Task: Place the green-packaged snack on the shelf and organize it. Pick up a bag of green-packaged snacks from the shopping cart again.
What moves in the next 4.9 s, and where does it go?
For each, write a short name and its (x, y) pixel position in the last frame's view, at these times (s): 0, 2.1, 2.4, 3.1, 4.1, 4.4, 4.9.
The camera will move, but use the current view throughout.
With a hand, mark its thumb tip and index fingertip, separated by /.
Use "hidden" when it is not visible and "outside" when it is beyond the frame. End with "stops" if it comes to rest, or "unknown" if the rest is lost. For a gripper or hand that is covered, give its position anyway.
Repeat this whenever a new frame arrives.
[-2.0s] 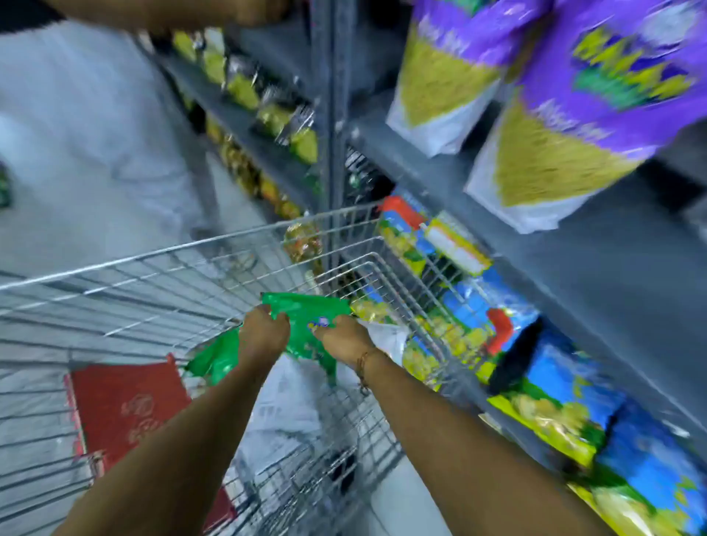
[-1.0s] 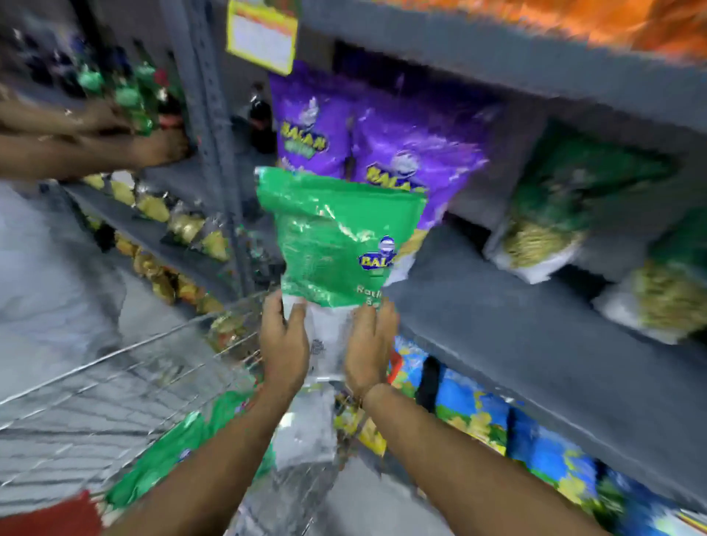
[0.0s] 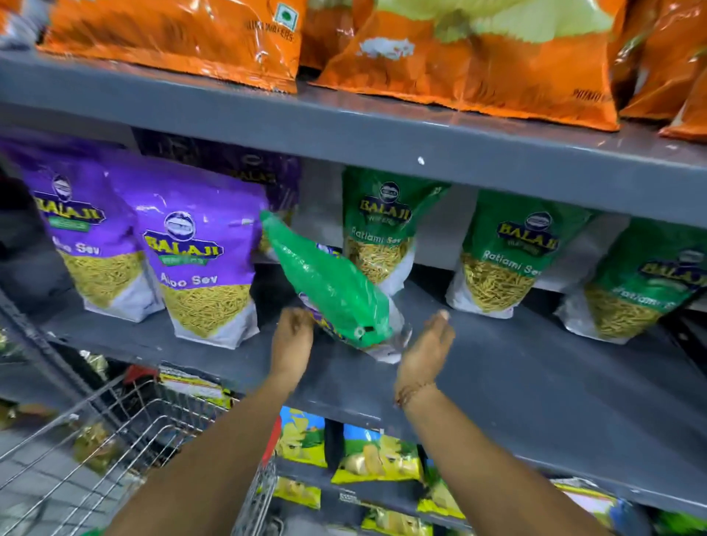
green Balaji Ratlami Sev bag: (337, 293) hidden (379, 278) stops
green Balaji Ratlami Sev bag: hidden outside (121, 519) (338, 352) (546, 320) (558, 313) (558, 319)
left hand: (309, 311)/(316, 324) outside outside (318, 388)/(314, 368) (530, 334)/(507, 324) (554, 344)/(497, 343) (83, 516)/(119, 519)
right hand: (438, 314)/(425, 312) (148, 524)/(157, 504) (160, 485)/(170, 478) (389, 404)/(390, 387) (600, 357)/(557, 343) (596, 338)/(560, 330) (170, 459)/(159, 487)

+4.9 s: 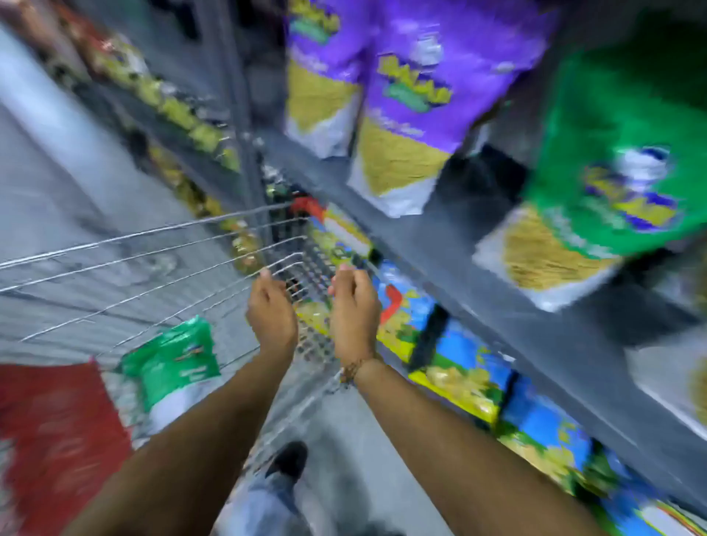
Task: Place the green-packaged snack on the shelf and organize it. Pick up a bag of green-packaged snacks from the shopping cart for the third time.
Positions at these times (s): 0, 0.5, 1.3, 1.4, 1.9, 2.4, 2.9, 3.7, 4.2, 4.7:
green Balaji Ratlami Sev bag: (605, 188) (605, 188) (605, 188) (605, 188) (605, 188) (605, 188) (605, 188) (626, 196) (614, 212) (610, 205)
green Balaji Ratlami Sev bag: (679, 365) (679, 365) (679, 365) (679, 365) (679, 365) (679, 365) (679, 365) (679, 365) (679, 365) outside
green Balaji Ratlami Sev bag: (175, 372) (180, 376) (367, 262) (543, 311) outside outside outside outside stops
left hand: (259, 281)/(277, 298) (167, 388)/(176, 408) (360, 297)/(330, 278) (544, 383)/(499, 337) outside outside outside (573, 121)/(591, 131) (568, 222)/(560, 215) outside
right hand: (331, 273)/(318, 289) (190, 385)/(208, 375) (420, 312)/(414, 332) (612, 407)/(614, 430) outside outside outside outside (692, 231)/(640, 228) outside

